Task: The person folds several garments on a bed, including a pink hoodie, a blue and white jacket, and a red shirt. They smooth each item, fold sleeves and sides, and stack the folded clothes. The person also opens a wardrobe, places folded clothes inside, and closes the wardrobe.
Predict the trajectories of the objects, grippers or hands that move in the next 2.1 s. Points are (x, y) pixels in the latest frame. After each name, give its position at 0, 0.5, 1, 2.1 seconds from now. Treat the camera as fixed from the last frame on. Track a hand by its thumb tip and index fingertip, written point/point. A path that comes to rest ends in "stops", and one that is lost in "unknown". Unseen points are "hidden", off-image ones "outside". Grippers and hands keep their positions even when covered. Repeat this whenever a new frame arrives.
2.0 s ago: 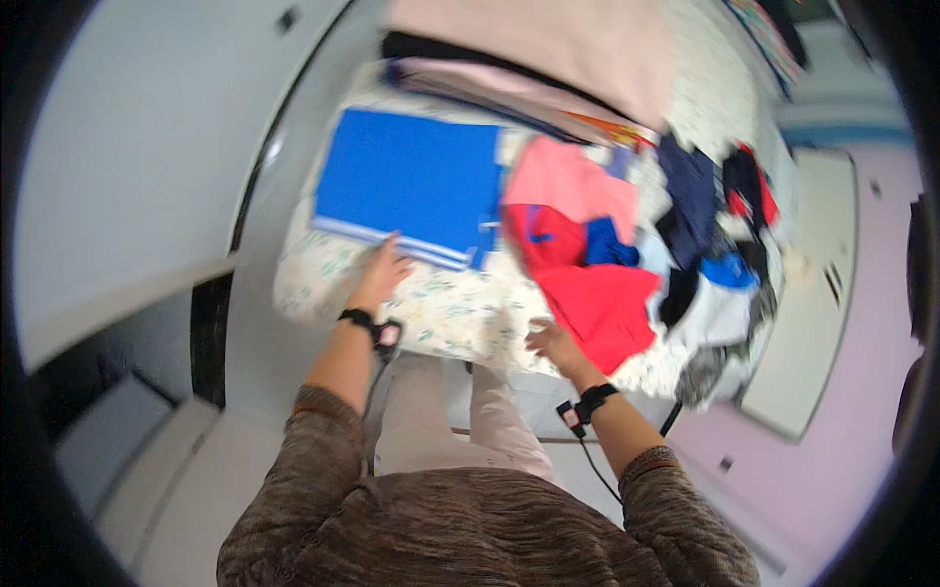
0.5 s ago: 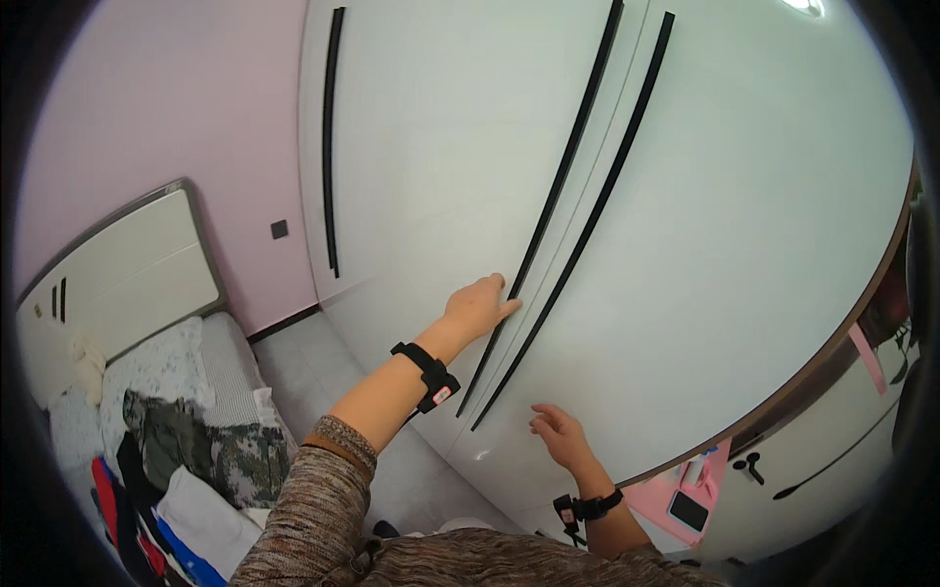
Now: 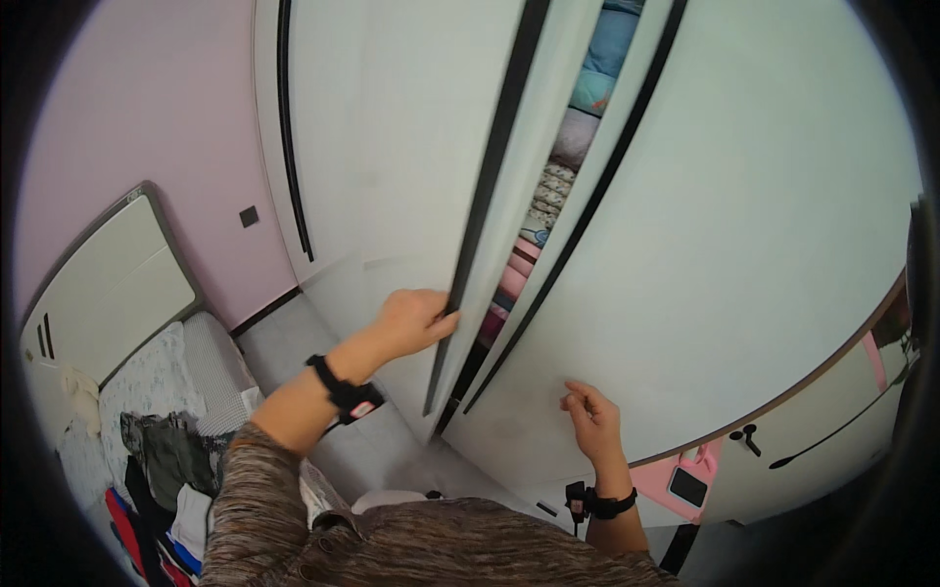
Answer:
white wardrobe door with black handle: (433, 205) (283, 243) (262, 267) (303, 348)
white wardrobe door with black handle: (705, 264) (663, 305) (582, 404) (631, 530)
left hand: (457, 317)/(433, 317) (248, 316)/(257, 298) (241, 289)/(239, 277) (231, 254)/(235, 238)
right hand: (569, 399)/(569, 385) (555, 295)/(571, 302) (562, 383)/(564, 401) outside/(683, 583)

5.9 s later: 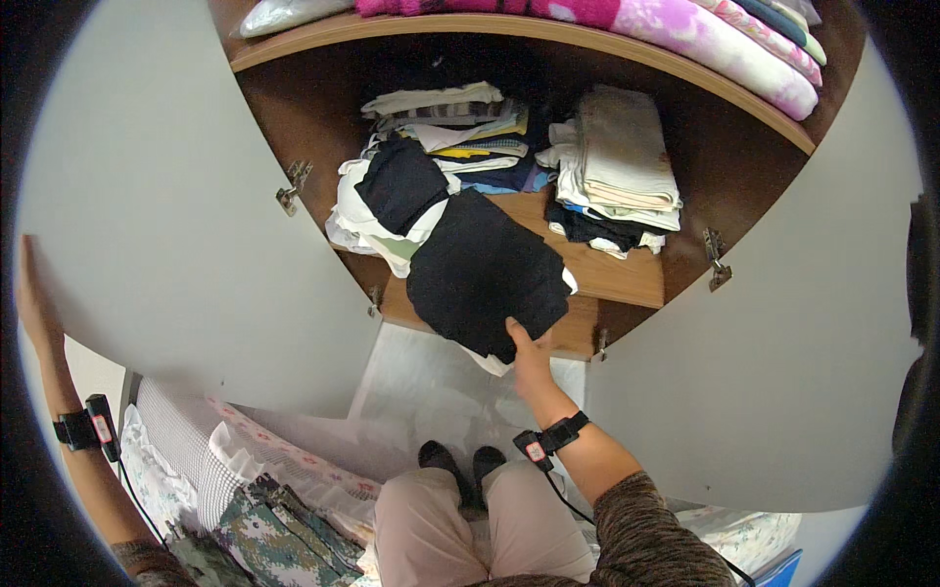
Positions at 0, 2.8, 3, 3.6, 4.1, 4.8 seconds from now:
white wardrobe door with black handle: hidden (221, 267) (180, 217) (138, 108) outside (105, 186)
white wardrobe door with black handle: (778, 360) (778, 360) (778, 360) hidden hidden (834, 44)
folded stack of black and white clothes: (486, 276) (498, 206) (498, 206) (498, 206) (498, 206) hidden
right hand: (512, 319)/(531, 303) (513, 344)/(522, 304) (563, 454)/(567, 434) (779, 416)/(767, 394) (747, 463)/(735, 434) (560, 326)/(577, 327)

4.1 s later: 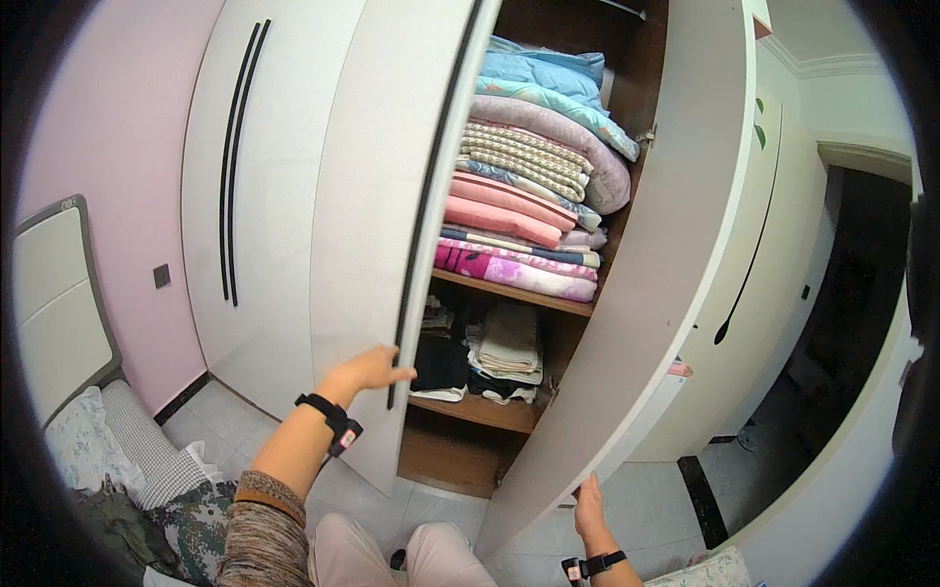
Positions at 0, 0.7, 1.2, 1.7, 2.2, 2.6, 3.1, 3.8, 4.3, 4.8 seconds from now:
white wardrobe door with black handle: (385, 235) (304, 264) stops
white wardrobe door with black handle: (654, 293) (559, 264) (549, 281) (543, 283) (507, 349) (483, 375) hidden hidden hidden hidden
left hand: (413, 375)/(394, 350) (376, 535)/(369, 547) (366, 538)/(363, 552) (367, 538)/(363, 553) (373, 541)/(372, 554) (366, 532)/(365, 545) (317, 511)/(330, 522) outside outside/(574, 585) outside
right hand: (587, 474)/(578, 467) (457, 403)/(467, 411) (444, 360)/(449, 370) (445, 353)/(449, 364) (430, 383)/(443, 401) (447, 528)/(450, 534) (456, 427)/(460, 430) (351, 385)/(348, 390) (332, 418)/(333, 419) (364, 477)/(359, 474)

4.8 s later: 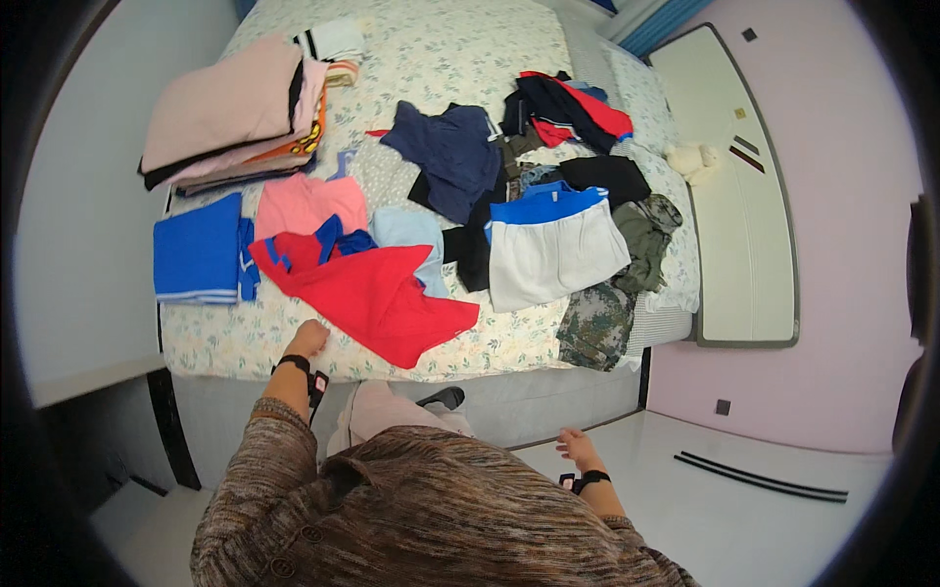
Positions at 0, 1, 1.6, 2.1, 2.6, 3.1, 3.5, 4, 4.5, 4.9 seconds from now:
red and navy tracksuit: (573, 112) (573, 112) (568, 109) (567, 110) (548, 200) (484, 273) (479, 307) (431, 290) (405, 268) (405, 268)
left hand: (327, 333)/(325, 336) (468, 261)/(459, 237) (477, 213)/(465, 186) (486, 215)/(475, 185) (487, 185)/(493, 192) (451, 294)/(451, 292) (487, 336)/(481, 310) (407, 265)/(403, 253) (485, 306)/(473, 294) (495, 287)/(478, 285)
right hand: (560, 432)/(559, 432) (575, 318)/(573, 316) (540, 139)/(555, 123) (585, 122)/(582, 111) (604, 236)/(598, 230) (513, 332)/(502, 322) (491, 303)/(475, 316) (513, 303)/(498, 297) (591, 299)/(594, 289) (597, 255)/(614, 238)

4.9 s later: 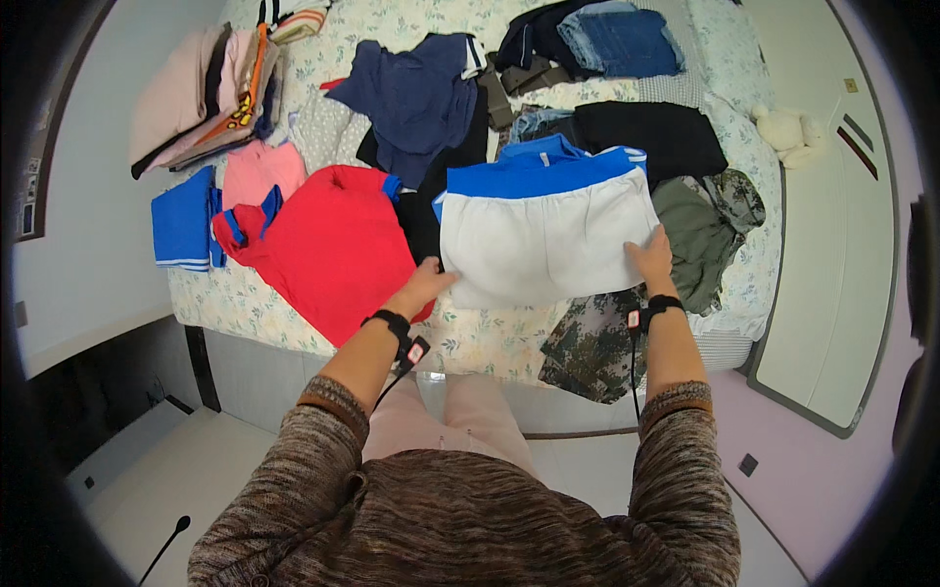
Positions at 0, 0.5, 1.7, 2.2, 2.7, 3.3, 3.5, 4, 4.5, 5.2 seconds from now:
blue and white jacket: (543, 227) (557, 233) (542, 373) (469, 373) (349, 302) (352, 270) (346, 273) (324, 296) (330, 272) (366, 267)
left hand: (459, 275)/(447, 268) (486, 260)/(481, 267) (486, 351)/(483, 329) (391, 357)/(396, 336) (261, 317)/(263, 295) (289, 258)/(273, 238) (289, 249)/(282, 230) (276, 373)/(285, 363) (280, 265)/(270, 244) (297, 272)/(299, 259)
right hand: (628, 247)/(660, 225) (636, 271)/(641, 255) (611, 428)/(609, 417) (569, 411)/(571, 389) (498, 357)/(506, 323) (463, 320)/(477, 286) (441, 261)/(447, 219) (450, 345)/(439, 330) (451, 263)/(454, 243) (466, 306)/(495, 289)

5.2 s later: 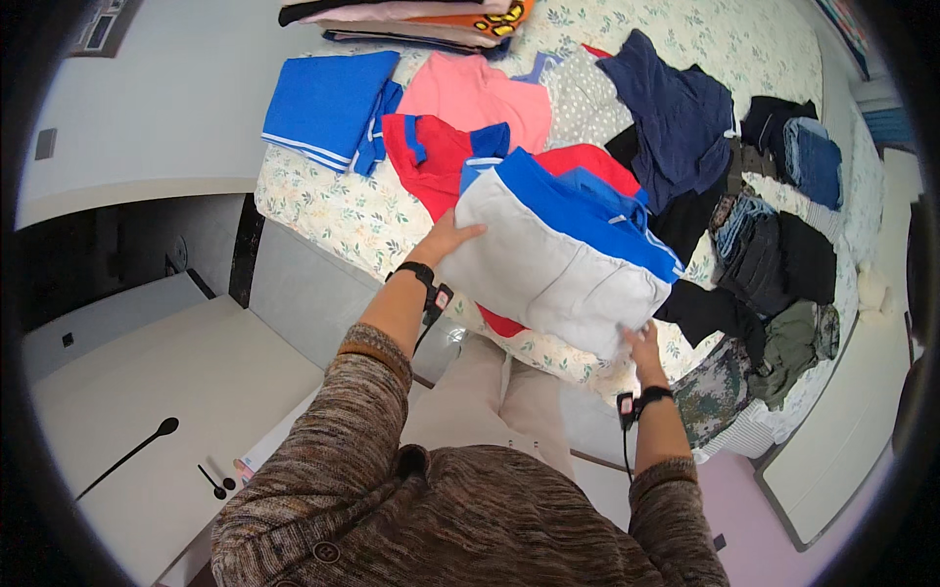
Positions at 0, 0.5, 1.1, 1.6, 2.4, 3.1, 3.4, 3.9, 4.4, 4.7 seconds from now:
blue and white jacket: (561, 257) (560, 276) (421, 259) (335, 228) (293, 185) (294, 206) (228, 220) (231, 228) (228, 218) (222, 200)
folded blue pants with white stripes: (331, 109) (331, 109) (331, 109) (331, 109) (331, 109) (331, 109) (329, 110) (311, 98) (331, 105) (281, 92)
left hand: (485, 229)/(481, 212) (480, 264)/(480, 236) (320, 231)/(338, 201) (259, 217)/(270, 201) (278, 185)/(299, 183) (266, 218)/(281, 208) (199, 232)/(218, 219) (199, 239)/(215, 230) (195, 230)/(213, 220) (189, 218)/(210, 206)
right hand: (625, 330)/(645, 321) (644, 331)/(644, 314) (554, 322)/(567, 295) (437, 247)/(448, 233) (287, 211)/(314, 177) (331, 170)/(332, 169) (373, 137)/(399, 139) (318, 125)/(326, 114) (350, 120)/(375, 127) (315, 97)/(332, 97)

